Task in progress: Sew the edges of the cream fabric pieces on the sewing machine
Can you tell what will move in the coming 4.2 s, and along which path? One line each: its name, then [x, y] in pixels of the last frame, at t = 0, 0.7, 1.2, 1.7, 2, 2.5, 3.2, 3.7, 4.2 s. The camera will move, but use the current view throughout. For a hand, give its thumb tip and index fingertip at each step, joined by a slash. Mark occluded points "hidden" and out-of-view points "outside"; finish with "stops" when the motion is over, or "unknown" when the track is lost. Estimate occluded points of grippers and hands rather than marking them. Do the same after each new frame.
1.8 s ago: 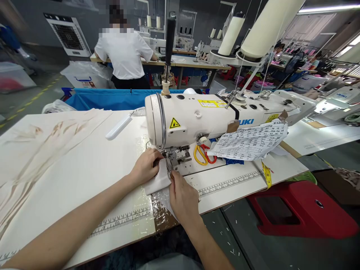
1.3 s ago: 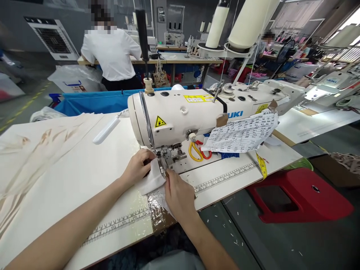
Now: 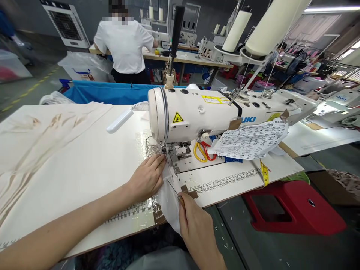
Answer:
wooden-handled awl: [178, 195] [173, 188] [169, 179] [171, 182] [177, 190] [188, 190] [193, 189] [188, 188] [166, 179]
sheer cream fabric piece: [169, 199] [168, 193] [164, 184] [162, 183] [165, 180] [158, 162] [154, 153] [152, 147] [151, 142]
left hand: [163, 173]/[167, 161] [165, 181]/[169, 167] [162, 173]/[166, 161] [161, 170]/[166, 161] [164, 176]/[168, 164] [166, 179]/[168, 165] [167, 180]/[169, 166] [166, 177]/[167, 163] [162, 169]/[165, 161]
right hand: [185, 203]/[178, 195] [181, 194]/[172, 189] [177, 187]/[168, 181] [175, 187]/[168, 186] [180, 194]/[174, 193] [186, 195]/[181, 193] [189, 194]/[187, 186] [185, 190]/[182, 183] [166, 180]/[161, 176]

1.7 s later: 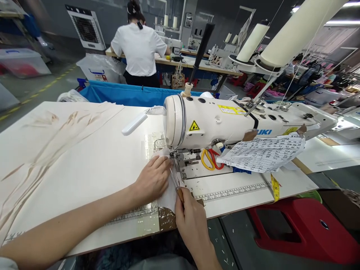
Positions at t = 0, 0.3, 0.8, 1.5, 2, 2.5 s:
wooden-handled awl: [178, 188] [184, 197] [196, 198] [201, 197] [195, 196] [173, 184]
sheer cream fabric piece: [169, 187] [172, 185] [166, 165] [162, 156] [161, 150] [160, 145]
left hand: [168, 175]/[173, 165] [171, 181]/[175, 168] [173, 184]/[175, 170] [173, 185]/[176, 170] [173, 181]/[174, 168] [169, 173]/[172, 166]
right hand: [183, 194]/[175, 192] [188, 202]/[181, 199] [194, 203]/[188, 200] [196, 202]/[193, 193] [193, 198]/[189, 190] [174, 185]/[169, 180]

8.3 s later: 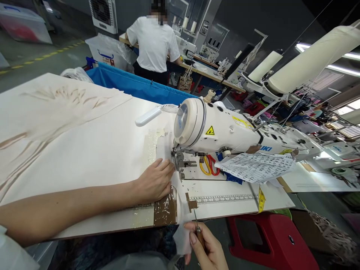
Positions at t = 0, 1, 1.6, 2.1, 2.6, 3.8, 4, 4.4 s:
wooden-handled awl: hidden [186, 223] [184, 218] [186, 214] hidden [180, 174] [179, 173] [180, 170]
sheer cream fabric piece: [181, 214] [171, 205] [170, 197] [173, 194] [163, 223] [171, 182] stops
left hand: [171, 182]/[173, 172] [168, 171]/[172, 160] [169, 178]/[175, 167] [168, 176]/[174, 165] [169, 160]/[171, 162] [173, 159]/[171, 161] [172, 158]/[171, 159] [172, 156]/[169, 159]

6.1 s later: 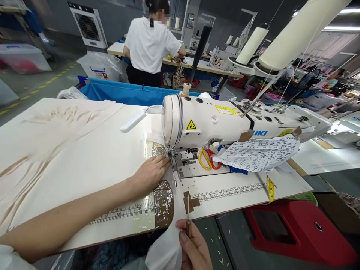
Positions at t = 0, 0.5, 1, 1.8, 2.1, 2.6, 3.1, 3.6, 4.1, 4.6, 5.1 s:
wooden-handled awl: [188, 222] [190, 215] [186, 196] [180, 180] [172, 181] [156, 202] [176, 172] stops
sheer cream fabric piece: [172, 232] [173, 226] [169, 213] [167, 199] [162, 197] [155, 206] [165, 179] [165, 178] [163, 179] [165, 178] [165, 177]
left hand: [159, 170]/[171, 163] [164, 166]/[170, 162] [163, 163]/[171, 162] [163, 165]/[170, 163] [163, 164]/[169, 163] [166, 159]/[168, 163] [164, 156]/[168, 160] [163, 156]/[168, 159] [163, 158]/[166, 160] [167, 156]/[166, 160] [168, 156]/[166, 160]
right hand: [184, 231]/[176, 226] [184, 218]/[178, 214] [180, 203]/[175, 197] [179, 186]/[173, 182] [174, 187]/[167, 183] [162, 207]/[152, 195] [179, 181]/[176, 173] [180, 179]/[176, 172] [178, 179]/[174, 171] [181, 179]/[176, 171] [182, 179]/[176, 171]

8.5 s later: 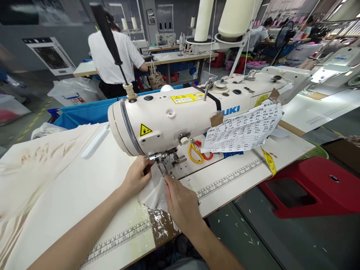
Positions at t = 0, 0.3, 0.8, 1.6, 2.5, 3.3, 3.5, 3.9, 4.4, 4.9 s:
wooden-handled awl: [164, 176] [165, 177] [165, 177] [178, 219] [174, 205] [166, 199] [165, 196] [163, 191] [170, 197] [188, 193]
sheer cream fabric piece: [154, 189] [154, 189] [155, 189] [165, 219] [166, 215] [163, 206] [161, 202] [156, 195] [160, 194] [152, 174]
left hand: [148, 170]/[152, 166] [148, 166]/[150, 168] [146, 167]/[151, 167] [154, 178]/[162, 174] [155, 186]/[161, 171] [159, 195]/[164, 178] [157, 191]/[162, 175] [151, 179]/[157, 169] [160, 189]/[162, 176] [161, 190]/[162, 175]
right hand: [169, 185]/[164, 177] [169, 185]/[165, 176] [169, 186]/[165, 177] [187, 231]/[178, 222] [183, 213]/[173, 204] [175, 205]/[166, 198] [174, 203]/[164, 197] [169, 197]/[162, 193] [174, 204]/[168, 199] [183, 200]/[182, 198]

